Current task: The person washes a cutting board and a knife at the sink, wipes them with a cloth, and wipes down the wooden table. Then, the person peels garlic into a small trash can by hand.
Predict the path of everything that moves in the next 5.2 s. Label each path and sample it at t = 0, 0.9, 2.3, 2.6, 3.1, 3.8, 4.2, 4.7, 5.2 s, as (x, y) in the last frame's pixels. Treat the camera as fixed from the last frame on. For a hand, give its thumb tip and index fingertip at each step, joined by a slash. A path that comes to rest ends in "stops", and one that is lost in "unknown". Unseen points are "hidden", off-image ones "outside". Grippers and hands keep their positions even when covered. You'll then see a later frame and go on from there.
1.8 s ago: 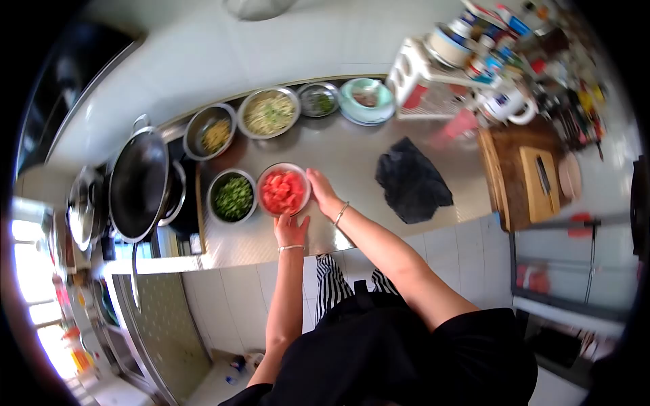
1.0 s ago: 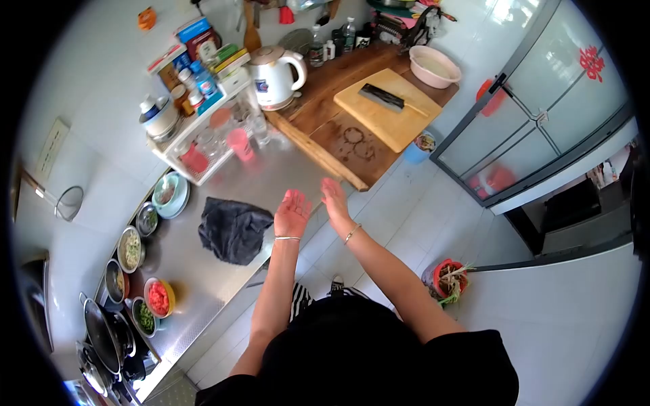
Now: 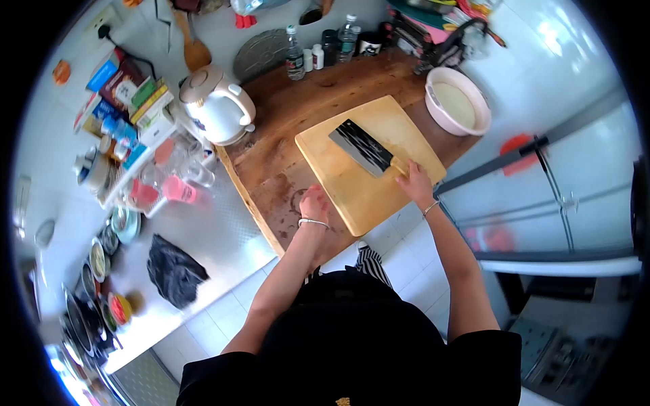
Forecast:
wooden cutting board: (370, 163) (372, 158) (207, 388) outside outside outside outside stops
cleaver with wooden handle: (368, 151) (413, 134) (201, 336) (171, 381) outside outside outside outside outside
left hand: (320, 191)/(318, 184) (348, 202)/(328, 201) outside outside outside outside outside outside outside
right hand: (399, 178)/(409, 159) (431, 157)/(429, 158) (237, 367)/(230, 360) (189, 395)/(186, 392) outside outside outside outside outside

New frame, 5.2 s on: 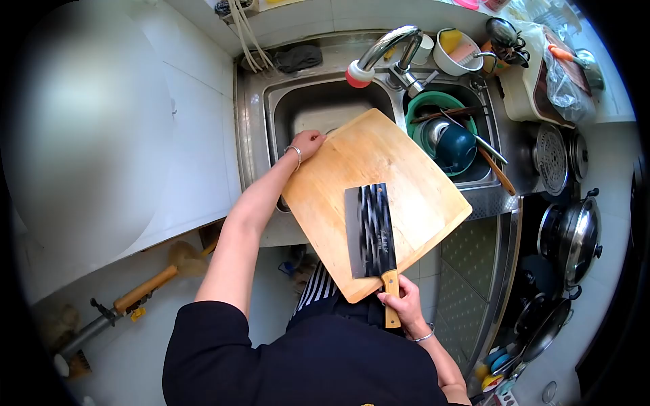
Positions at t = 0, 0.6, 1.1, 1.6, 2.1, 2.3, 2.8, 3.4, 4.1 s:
wooden cutting board: (373, 201) (365, 198) (391, 186) (375, 180) (371, 187) (374, 186) (371, 185) (351, 174) (363, 158)
cleaver with wooden handle: (374, 243) (348, 240) (365, 230) (373, 239) (409, 215) (433, 190) (420, 175) (395, 121) (399, 96)
left hand: (323, 136)/(319, 142) (329, 129)/(321, 133) (345, 125)/(342, 129) (344, 119)/(339, 121) (344, 119)/(339, 121) (342, 120)/(339, 121) (332, 130)/(332, 129) (322, 142)/(323, 145) (319, 145)/(317, 146)
right hand: (379, 296)/(382, 283) (359, 299)/(362, 283) (370, 288)/(378, 279) (381, 286)/(380, 272) (423, 268)/(429, 259) (449, 238)/(450, 225) (458, 225)/(454, 211) (424, 143)/(417, 148) (426, 98)/(425, 103)

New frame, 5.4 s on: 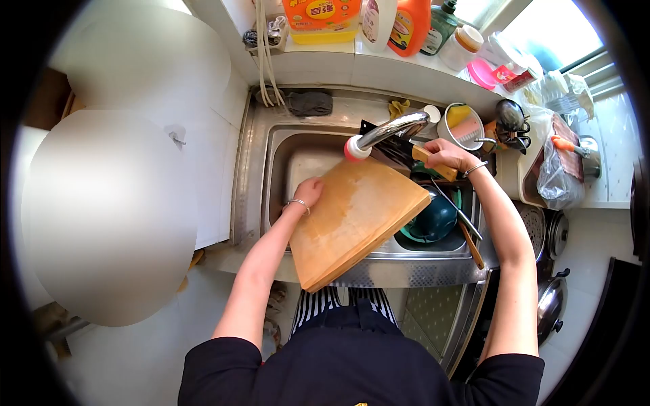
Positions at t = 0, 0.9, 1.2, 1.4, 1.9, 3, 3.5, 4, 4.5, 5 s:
cleaver with wooden handle: (397, 150) (400, 153) (400, 154) (400, 155) (399, 157) (396, 155) (356, 165) (371, 181) (360, 170) (348, 177)
left hand: (321, 185)/(321, 182) (352, 135)/(363, 138) (352, 133)/(363, 135) (353, 135)/(361, 134) (351, 131)/(359, 131) (344, 137)/(351, 134) (364, 165)/(367, 156) (360, 153)/(349, 138) (361, 193)/(355, 166) (358, 198)/(369, 176)
right hand: (429, 166)/(428, 163) (428, 174)/(428, 167) (428, 177)/(424, 167) (428, 178)/(427, 168) (428, 180)/(427, 168) (430, 173)/(430, 160) (390, 183)/(391, 187) (389, 206)/(388, 207) (392, 185)/(389, 197) (399, 190)/(399, 184)

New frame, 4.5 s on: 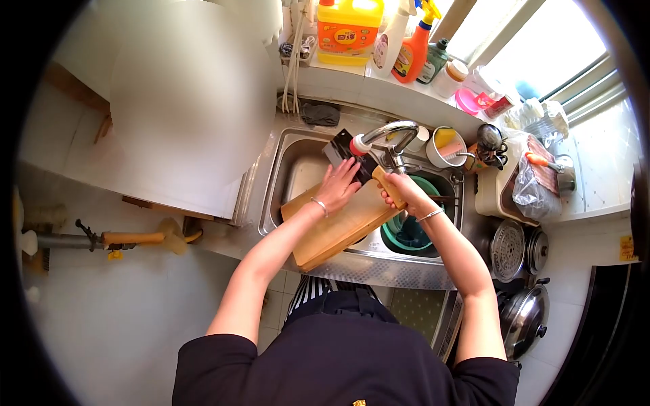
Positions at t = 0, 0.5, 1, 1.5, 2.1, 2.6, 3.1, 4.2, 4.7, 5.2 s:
cleaver with wooden handle: (361, 162) (349, 169) (359, 172) (355, 175) (361, 178) (360, 175) (356, 171) (345, 172) (350, 171) (351, 169)
left hand: (359, 184)/(356, 163) (356, 187)/(367, 169) (331, 179)/(329, 156) (319, 167)/(322, 167) (323, 165)/(325, 167) (324, 163)/(325, 164) (319, 161)/(321, 163) (307, 166)/(309, 167) stops
right hand: (386, 176)/(382, 188) (390, 184)/(391, 179) (396, 183)/(398, 180) (390, 186)/(398, 181) (395, 174)/(405, 170) (395, 173)/(406, 170) (396, 173)/(407, 171) (403, 170)/(408, 168) (388, 189)/(392, 177) (394, 180)/(393, 175)

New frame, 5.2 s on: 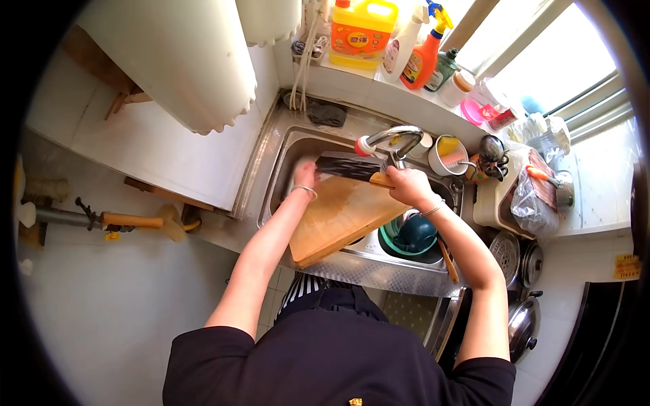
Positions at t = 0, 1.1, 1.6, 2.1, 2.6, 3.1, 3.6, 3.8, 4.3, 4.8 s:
cleaver with wooden handle: (354, 170) (372, 183) (381, 175) (384, 169) (374, 156) (447, 212) (418, 232) (409, 223) (390, 230) (392, 228)
left hand: (314, 164)/(314, 162) (352, 152)/(340, 145) (347, 158)/(345, 170) (367, 177)/(365, 187) (339, 168)/(341, 172) (358, 157)/(362, 160) (341, 165)/(343, 172) (336, 169)/(336, 178) (357, 175)/(357, 180) (355, 184)/(353, 172)
right hand: (396, 183)/(395, 178) (385, 211)/(385, 211) (395, 200)/(389, 203) (384, 189)/(381, 191) (387, 180)/(387, 183) (486, 245)/(465, 244) (430, 242)/(428, 248) (415, 234)/(414, 238) (386, 220)/(384, 229) (423, 189)/(431, 187)

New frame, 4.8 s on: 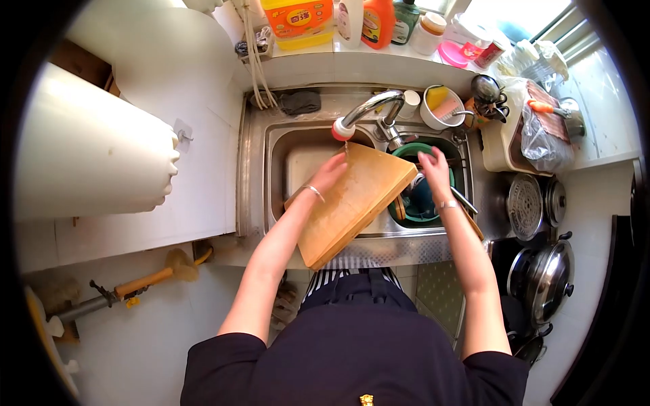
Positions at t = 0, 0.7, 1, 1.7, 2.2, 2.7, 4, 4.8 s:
small dark gray dishcloth: (300, 103) (300, 103) (300, 103) (300, 103) (310, 128) (334, 182) (363, 153) (294, 190)
left hand: (347, 168)/(342, 155) (350, 145)/(348, 132) (347, 147)/(345, 132) (314, 141)/(311, 126) (306, 125)/(301, 121) (338, 186)/(338, 175) (369, 154)/(365, 152) (299, 190)/(297, 190)
right hand: (421, 154)/(430, 149) (405, 134)/(400, 141) (403, 134)/(402, 140) (404, 129)/(402, 138) (436, 154)/(432, 148) (398, 164)/(393, 158) stops

